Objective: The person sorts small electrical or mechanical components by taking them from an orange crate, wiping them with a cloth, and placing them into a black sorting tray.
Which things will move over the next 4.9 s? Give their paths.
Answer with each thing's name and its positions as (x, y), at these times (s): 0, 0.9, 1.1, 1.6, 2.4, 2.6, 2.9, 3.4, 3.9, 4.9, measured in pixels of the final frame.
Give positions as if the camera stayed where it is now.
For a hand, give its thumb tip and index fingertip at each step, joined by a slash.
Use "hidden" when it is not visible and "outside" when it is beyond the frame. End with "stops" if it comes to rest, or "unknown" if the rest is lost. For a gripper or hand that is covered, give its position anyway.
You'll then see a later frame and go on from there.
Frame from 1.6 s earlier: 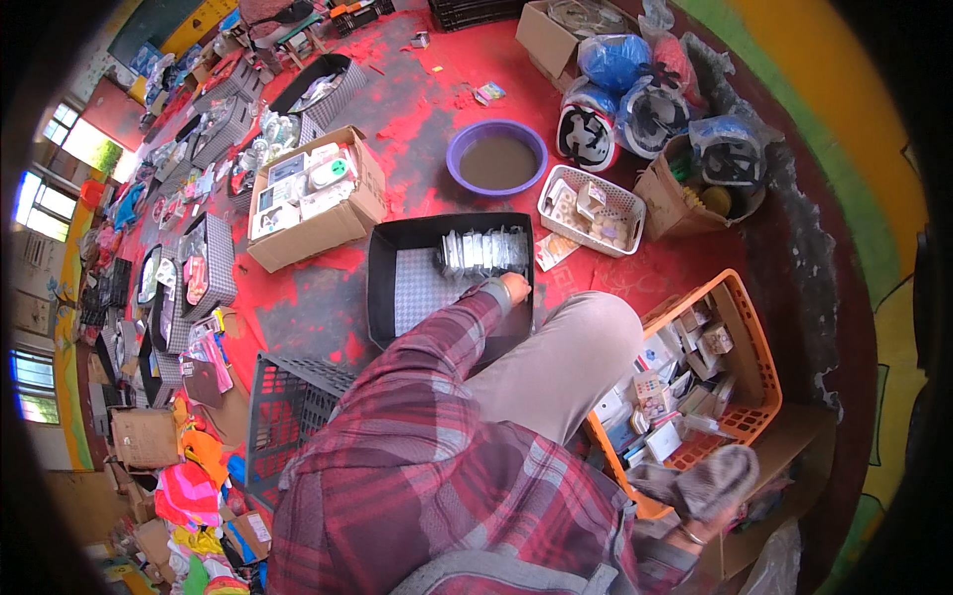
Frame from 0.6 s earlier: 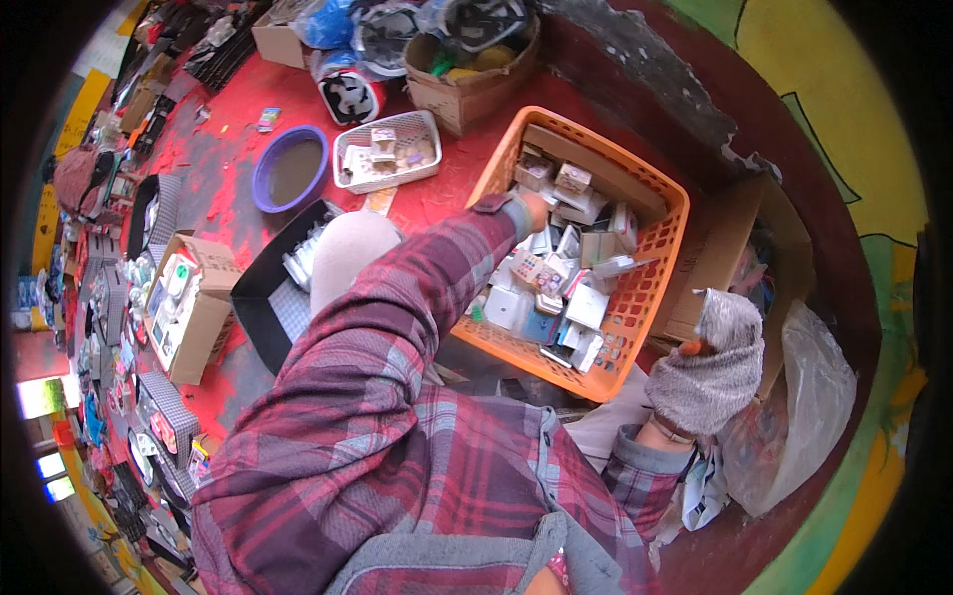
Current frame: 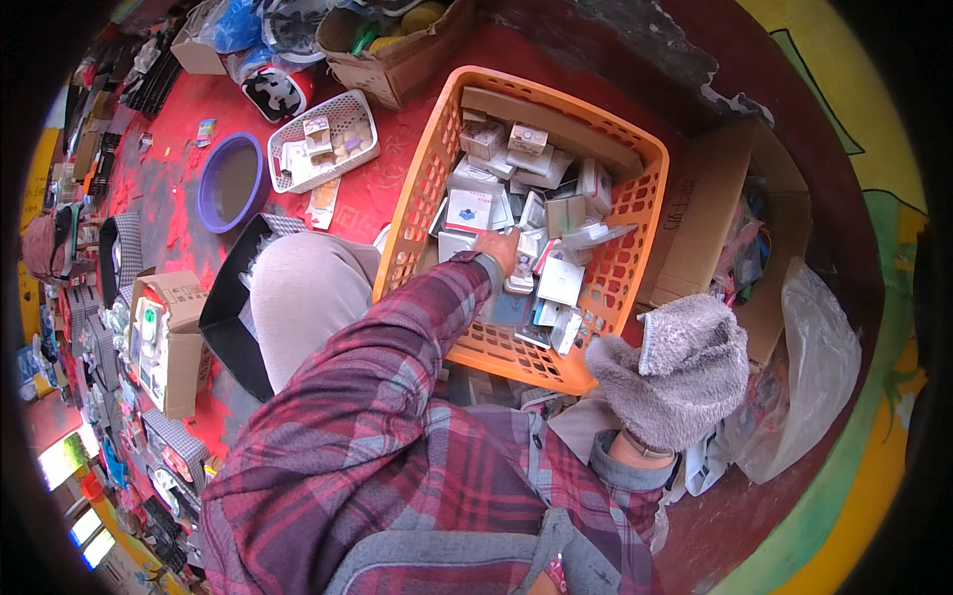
grey cloth: (677, 372) (657, 376) (651, 371) (644, 366) (641, 361) (644, 357) (642, 355) (645, 361) (669, 331) (598, 217)
white plastic-wrapped packet with red stripe and blue logo: (469, 207) (469, 207) (469, 207) (469, 207) (472, 205) (477, 205) (473, 242) (480, 243) (538, 304) (641, 517)
left hand: (511, 259)/(514, 235) (486, 290)/(498, 272) (486, 298)/(492, 282) (490, 304)/(496, 292) (465, 216)/(460, 192) (466, 212)/(467, 195) (463, 235)/(460, 215) (477, 247)/(469, 233) (523, 223)/(540, 201) (567, 291)/(588, 261)
right hand: (631, 332)/(668, 327) (610, 345)/(653, 328) (617, 341)/(649, 325) (592, 350)/(641, 317) (599, 344)/(635, 319) (606, 339)/(637, 325) (593, 350)/(630, 331) (619, 345)/(644, 320) (698, 340)/(685, 286) (632, 209)/(607, 202)

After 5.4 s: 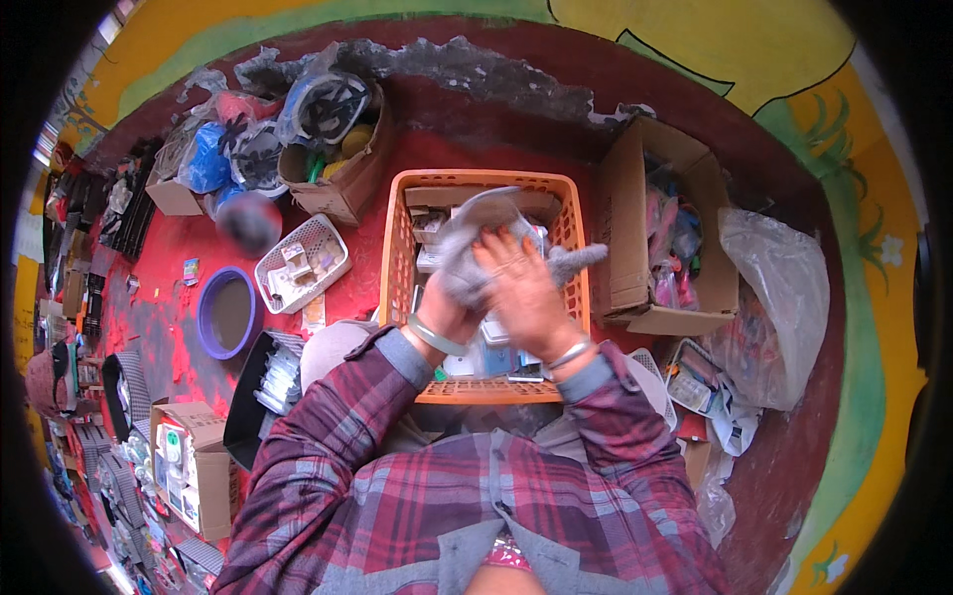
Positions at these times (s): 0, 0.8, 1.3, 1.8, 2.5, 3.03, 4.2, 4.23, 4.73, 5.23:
grey cloth: (479, 242) (487, 234) (504, 266) (507, 230) (521, 273) (501, 234) (530, 243) (531, 251) (556, 235) (573, 257)
white plastic-wrapped packet with red stripe and blue logo: (506, 288) (444, 248) (468, 277) (488, 288) (493, 243) (457, 280) (441, 251) (437, 246) (416, 223) (414, 227)
left hand: (469, 244)/(490, 233) (438, 230)/(467, 214) (503, 293)/(512, 271) (484, 272)/(492, 254) (495, 260)/(488, 234) (464, 240)/(482, 233) (439, 235)/(460, 218) (434, 232)/(454, 214) (396, 210)/(418, 189) (402, 210)/(419, 185)
right hand: (503, 284)/(498, 242) (500, 263)/(506, 223) (494, 269)/(494, 242) (518, 238)/(517, 233) (535, 239)/(526, 224) (510, 249)/(506, 237) (547, 239)/(532, 232) (553, 239)/(537, 235) (593, 224)/(569, 210) (560, 250)/(570, 217)

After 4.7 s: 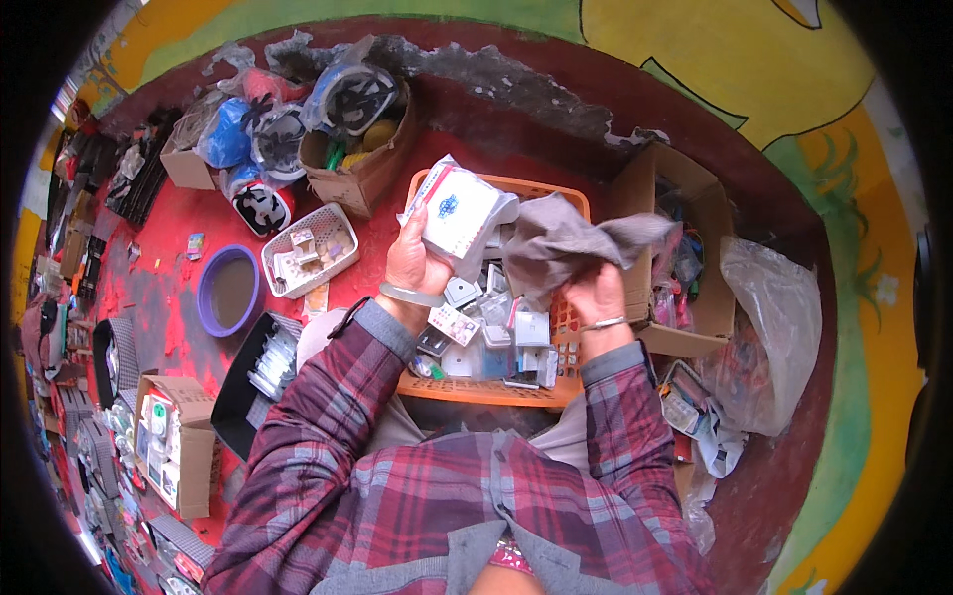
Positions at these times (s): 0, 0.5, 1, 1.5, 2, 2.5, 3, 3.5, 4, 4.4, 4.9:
grey cloth: (569, 245) (582, 268) (539, 288) (586, 250) (589, 245) (606, 260) (558, 262) (603, 255) (525, 277) (543, 282) (569, 266)
white plastic-wrapped packet with red stripe and blue logo: (457, 211) (464, 214) (499, 229) (521, 274) (518, 276) (466, 225) (499, 265) (496, 248) (495, 328) (500, 313) (514, 296)
left hand: (423, 203)/(444, 186) (429, 203)/(447, 183) (465, 220)/(486, 195) (516, 256)/(530, 248) (517, 269)/(526, 255) (446, 222)/(447, 198) (498, 258)/(505, 244) (479, 245)/(484, 229) (504, 316)/(502, 294) (510, 302)/(510, 281) (526, 297)/(533, 275)
right hand: (605, 238)/(583, 223) (571, 260)/(583, 230) (551, 260)/(533, 233) (556, 247)/(561, 229) (566, 239)/(569, 224) (605, 225)/(594, 241) (520, 265)/(532, 241) (582, 239)/(595, 229) (496, 281)/(495, 261) (515, 273)/(521, 259) (543, 253)/(553, 222)

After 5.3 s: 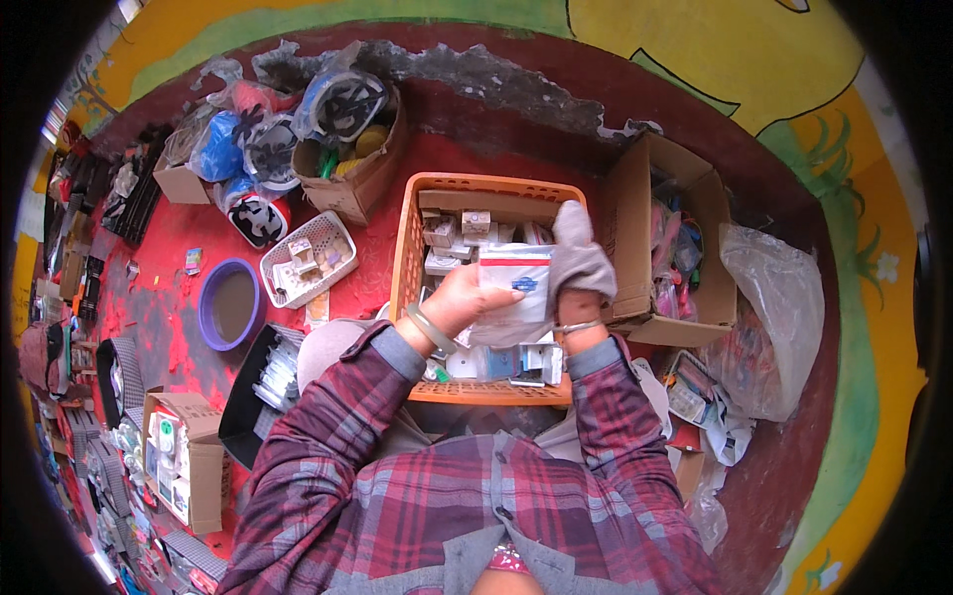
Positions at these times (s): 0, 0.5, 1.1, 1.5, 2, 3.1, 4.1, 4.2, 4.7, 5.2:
grey cloth: (579, 259) (560, 267) (555, 267) (615, 258) (533, 290) (541, 260) (583, 254) (566, 253) (569, 263) (536, 270)
white plastic-wrapped packet with red stripe and blue logo: (514, 293) (500, 308) (503, 295) (494, 291) (499, 336) (497, 274) (483, 253) (487, 251) (479, 253) (476, 252)
left hand: (513, 296)/(521, 271) (493, 322)/(502, 292) (514, 294)/(521, 272) (490, 290)/(502, 271) (500, 315)/(511, 298) (505, 301)/(514, 268) (486, 276)/(492, 235) (490, 274)/(493, 239) (479, 263)/(484, 240) (478, 255)/(489, 241)
right hand: (560, 247)/(568, 236) (531, 275)/(515, 251) (531, 256)/(527, 229) (618, 208)/(601, 223) (496, 287)/(485, 266) (516, 253)/(512, 243) (574, 210)/(551, 223) (536, 239)/(526, 239) (556, 218)/(542, 221) (518, 240)/(508, 218)

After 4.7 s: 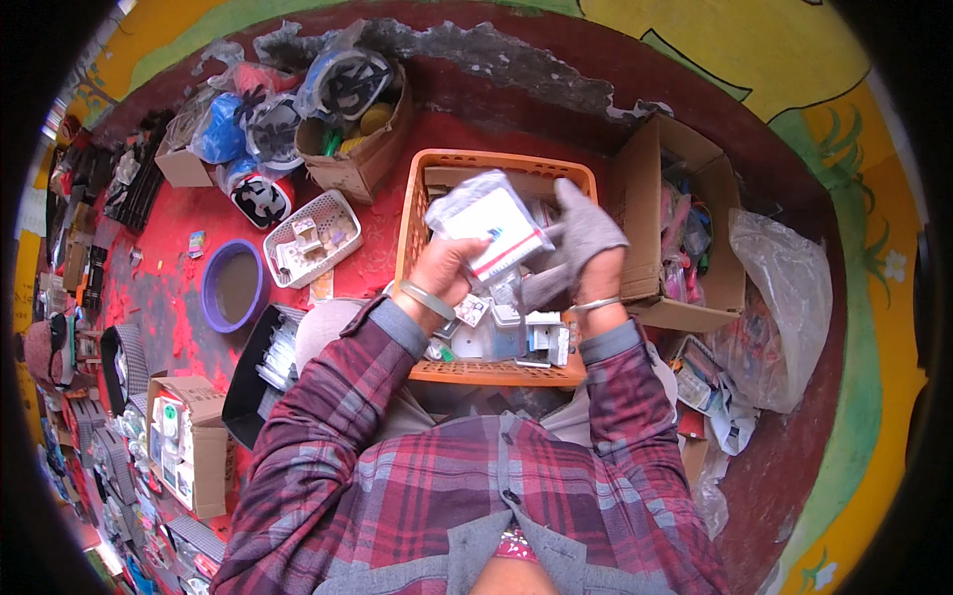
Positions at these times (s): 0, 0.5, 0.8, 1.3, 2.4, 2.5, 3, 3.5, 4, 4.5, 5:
grey cloth: (581, 241) (547, 247) (556, 246) (593, 241) (569, 246) (569, 246) (589, 230) (587, 239) (592, 230) (545, 259) (619, 253)
white plastic-wrapped packet with red stripe and blue logo: (488, 228) (486, 227) (492, 231) (464, 206) (495, 223) (493, 220) (477, 204) (534, 244) (525, 242) (526, 313) (512, 272)
left hand: (488, 238)/(493, 215) (487, 230)/(499, 216) (490, 229)/(505, 216) (449, 204)/(465, 192) (483, 217)/(501, 205) (481, 217)/(497, 203) (486, 227)/(482, 186) (492, 229)/(479, 199) (519, 258)/(521, 234) (525, 300)/(535, 280) (484, 310)/(503, 271)
right hand: (569, 194)/(554, 198) (529, 216)/(519, 193) (533, 238)/(537, 198) (614, 198)/(595, 181) (556, 224)/(547, 197) (557, 223)/(547, 195) (601, 212)/(584, 205) (571, 220)/(571, 200) (606, 204)/(572, 204) (517, 239)/(521, 232) (620, 202)/(605, 204)

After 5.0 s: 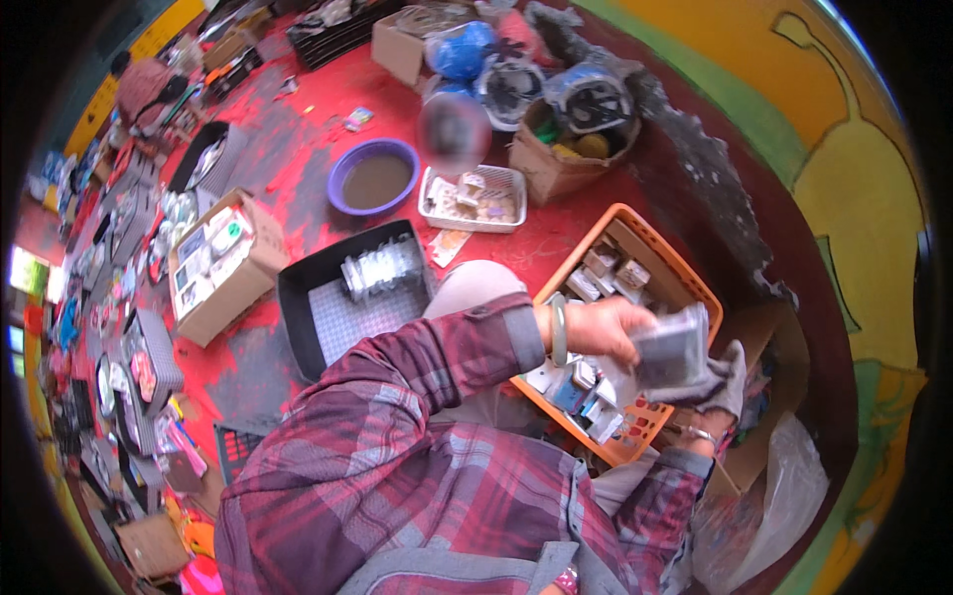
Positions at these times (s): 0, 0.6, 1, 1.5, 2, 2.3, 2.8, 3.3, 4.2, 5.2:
grey cloth: (716, 385) (647, 400) (644, 406) (632, 408) (628, 402) (632, 407) (692, 388) (731, 421) (722, 409) (647, 353)
white plastic-wrapped packet with red stripe and blue logo: (669, 351) (374, 293) (407, 297) (411, 292) (411, 292) (412, 296) hidden hidden hidden hidden
small dark plastic case: (534, 344) (534, 344) (534, 344) (534, 344) (534, 344) (534, 344) (534, 344) (534, 344) hidden (615, 364)
left hand: (632, 364)/(660, 345) (369, 305)/(373, 290) (408, 314)/(408, 304) (416, 306)/(401, 291) (421, 306)/(405, 290) (424, 313)/(396, 296) (412, 219)/(412, 218) (574, 341)/(568, 332) (537, 351)/(535, 347) (658, 324)/(667, 339)
right hand: (743, 351)/(729, 344) (675, 374)/(668, 368) (671, 378)/(664, 375) (661, 378)/(655, 376) (652, 370)/(645, 373) (656, 376)/(650, 375) (748, 391)/(731, 358) (772, 408)/(766, 377) (755, 407)/(743, 375) (666, 335)/(652, 302)

